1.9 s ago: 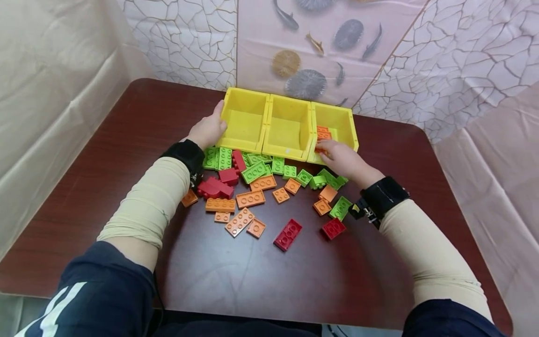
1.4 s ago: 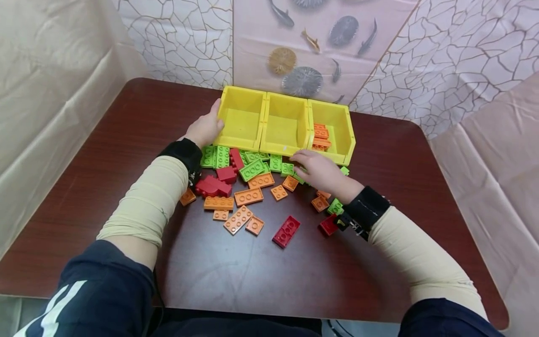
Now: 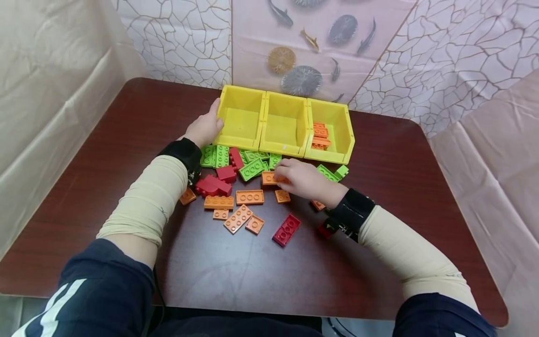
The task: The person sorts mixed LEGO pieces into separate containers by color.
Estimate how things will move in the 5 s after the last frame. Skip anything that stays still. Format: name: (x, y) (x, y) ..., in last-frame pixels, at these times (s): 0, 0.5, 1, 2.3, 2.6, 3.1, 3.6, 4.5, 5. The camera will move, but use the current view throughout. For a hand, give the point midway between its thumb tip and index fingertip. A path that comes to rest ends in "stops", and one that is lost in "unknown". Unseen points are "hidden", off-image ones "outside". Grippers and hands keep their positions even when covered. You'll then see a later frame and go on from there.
long orange LEGO plate: (274, 178) (318, 152) (329, 136) (318, 127) stops
small square orange LEGO piece: (318, 205) (318, 205) (318, 205) (318, 205) (318, 205) (318, 205) (318, 205) (318, 200) (332, 163)
right hand: (283, 182) (322, 159) (334, 143) (322, 127) (321, 127) (330, 141) (328, 169) (321, 203) (333, 166)

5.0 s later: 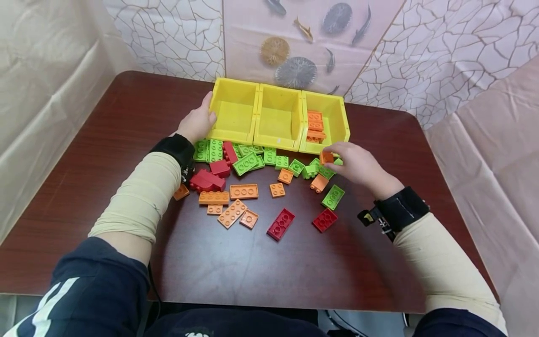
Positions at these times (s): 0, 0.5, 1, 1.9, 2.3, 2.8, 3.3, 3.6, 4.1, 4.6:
small square orange LEGO piece: (327, 157) (335, 134) (328, 140) (329, 143) (329, 144) (329, 144) (329, 144) (329, 144) hidden hidden
small square orange LEGO brick: (286, 176) (286, 176) (286, 176) (286, 176) (286, 176) (285, 176) (282, 178) (284, 179) (311, 159) (333, 142)
right hand: (328, 160) (340, 140) (336, 144) (325, 144) (293, 175) (290, 182) (291, 186) (292, 185) (317, 167) (338, 148)

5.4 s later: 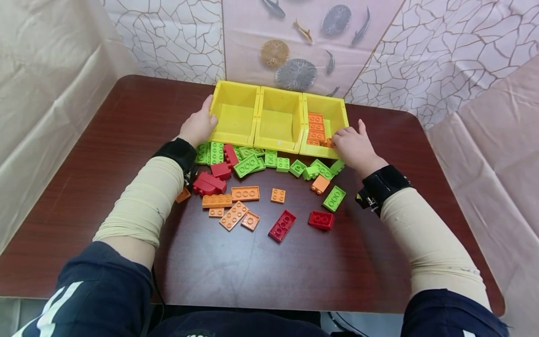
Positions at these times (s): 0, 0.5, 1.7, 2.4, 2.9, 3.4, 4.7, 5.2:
small square orange LEGO brick: (320, 184) (320, 184) (317, 187) (333, 147) (332, 133) (329, 137) stops
right hand: (339, 146) (339, 149) (321, 190) (336, 151) (338, 135) (337, 139) (306, 169) (278, 195)

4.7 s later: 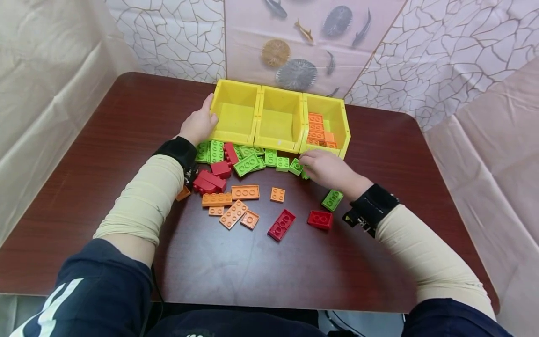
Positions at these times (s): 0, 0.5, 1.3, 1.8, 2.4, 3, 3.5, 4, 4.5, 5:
small square orange LEGO plate: (278, 195) (276, 193) (305, 169) (334, 141) stops
long orange LEGO plate: (245, 192) (245, 192) (245, 192) (245, 192) (245, 192) (245, 192) (245, 192) (245, 192) (251, 193) (267, 181)
left hand: (219, 105) (219, 104) (219, 104) (219, 104) (219, 104) (219, 104) (219, 104) (248, 129) (262, 193) (280, 180)
right hand: (306, 168) (278, 194) (306, 171) (335, 144) (336, 145) (346, 126) (349, 121) stops

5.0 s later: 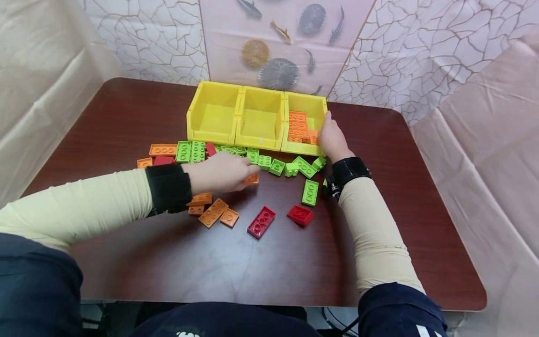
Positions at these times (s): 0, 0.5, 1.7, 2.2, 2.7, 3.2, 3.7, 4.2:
long orange LEGO plate: (248, 179) (302, 146) (304, 140) (304, 139) (298, 137) stops
left hand: (259, 178) (308, 145) (310, 139) (304, 144) (302, 142) (247, 170) (209, 192) (211, 198)

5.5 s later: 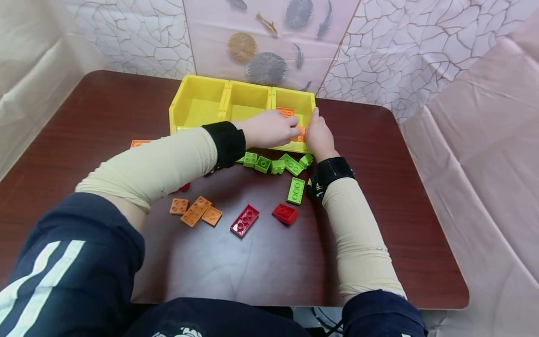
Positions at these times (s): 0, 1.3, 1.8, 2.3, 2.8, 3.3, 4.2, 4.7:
long studded orange LEGO plate: (196, 211) (196, 211) (196, 211) (196, 211) (196, 211) (202, 206) (227, 179) (262, 165)
left hand: (296, 137) (298, 128) (292, 131) (250, 159) (206, 206) (206, 205) (231, 181) (262, 164)

